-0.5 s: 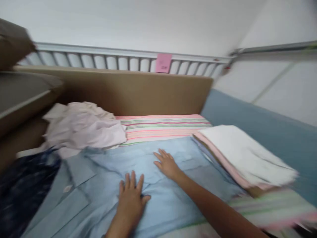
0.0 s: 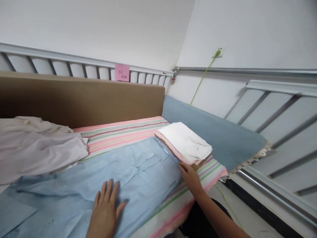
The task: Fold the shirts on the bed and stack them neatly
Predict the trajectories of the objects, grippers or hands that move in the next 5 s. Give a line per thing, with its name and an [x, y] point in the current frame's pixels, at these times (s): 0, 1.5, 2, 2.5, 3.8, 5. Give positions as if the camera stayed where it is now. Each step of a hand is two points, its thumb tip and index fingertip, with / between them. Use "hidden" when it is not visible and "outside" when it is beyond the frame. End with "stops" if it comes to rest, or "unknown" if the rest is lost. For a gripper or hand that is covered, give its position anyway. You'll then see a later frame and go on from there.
light blue collared shirt: [97, 185] [70, 219] [71, 231] [82, 219] [85, 216] [123, 197]
right hand: [181, 167]/[180, 164] [133, 201]/[122, 196] [135, 189]/[130, 183] [127, 151]/[128, 154] [133, 162]/[134, 163] [151, 175]/[149, 165]

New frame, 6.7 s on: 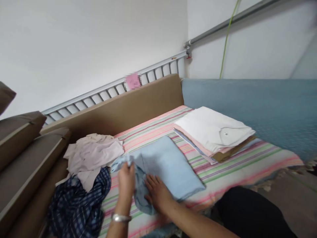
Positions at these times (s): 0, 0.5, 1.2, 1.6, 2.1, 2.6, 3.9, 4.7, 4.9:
light blue collared shirt: [158, 172] [164, 169] [165, 166] [167, 170] [169, 175] [169, 174] [168, 175] [165, 169] [157, 147]
left hand: [133, 164]/[134, 166] [177, 175]/[177, 172] [164, 181]/[160, 171] [165, 182]/[162, 171] [152, 158]/[151, 152] [152, 154]/[149, 149] [166, 147]/[175, 142] [154, 137]/[155, 141] [132, 129]/[134, 132]
right hand: [145, 197]/[144, 182] [183, 218]/[182, 219] [187, 170]/[181, 159] [183, 160]/[180, 152] [169, 147]/[167, 145] [169, 148]/[169, 146] [184, 166]/[186, 169] [177, 159]/[177, 160] [162, 140]/[162, 140]

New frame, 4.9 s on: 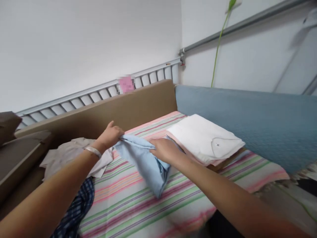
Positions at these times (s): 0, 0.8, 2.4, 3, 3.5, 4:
light blue collared shirt: [146, 159] [138, 201] hidden [177, 139] [189, 141] [196, 144]
left hand: [120, 137]/[122, 140] outside/[117, 227] unknown
right hand: [152, 150]/[152, 150] outside/[151, 233] unknown

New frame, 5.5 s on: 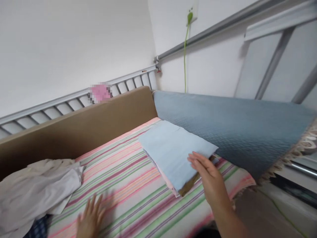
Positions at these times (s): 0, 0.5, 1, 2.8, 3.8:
navy plaid shirt: [37, 229] [37, 229] [37, 229] outside outside
left hand: [104, 208]/[107, 192] outside outside outside outside

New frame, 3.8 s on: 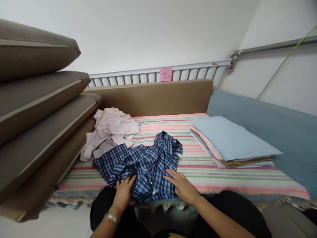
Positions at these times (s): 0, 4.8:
navy plaid shirt: [141, 169] [155, 163]
left hand: [126, 188]/[136, 175] [115, 151]/[115, 148]
right hand: [181, 188]/[164, 177] [176, 141]/[173, 137]

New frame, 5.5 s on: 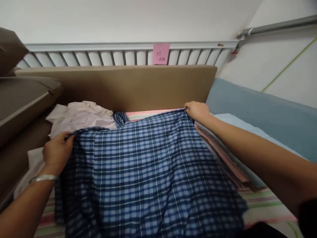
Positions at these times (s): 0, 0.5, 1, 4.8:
navy plaid shirt: [149, 175] [145, 185] [145, 185] [155, 199]
left hand: [76, 135]/[70, 135] [77, 158]/[66, 151] outside outside
right hand: [186, 110]/[186, 110] [184, 149]/[180, 143] [235, 233]/[229, 234] [239, 187]/[231, 182]

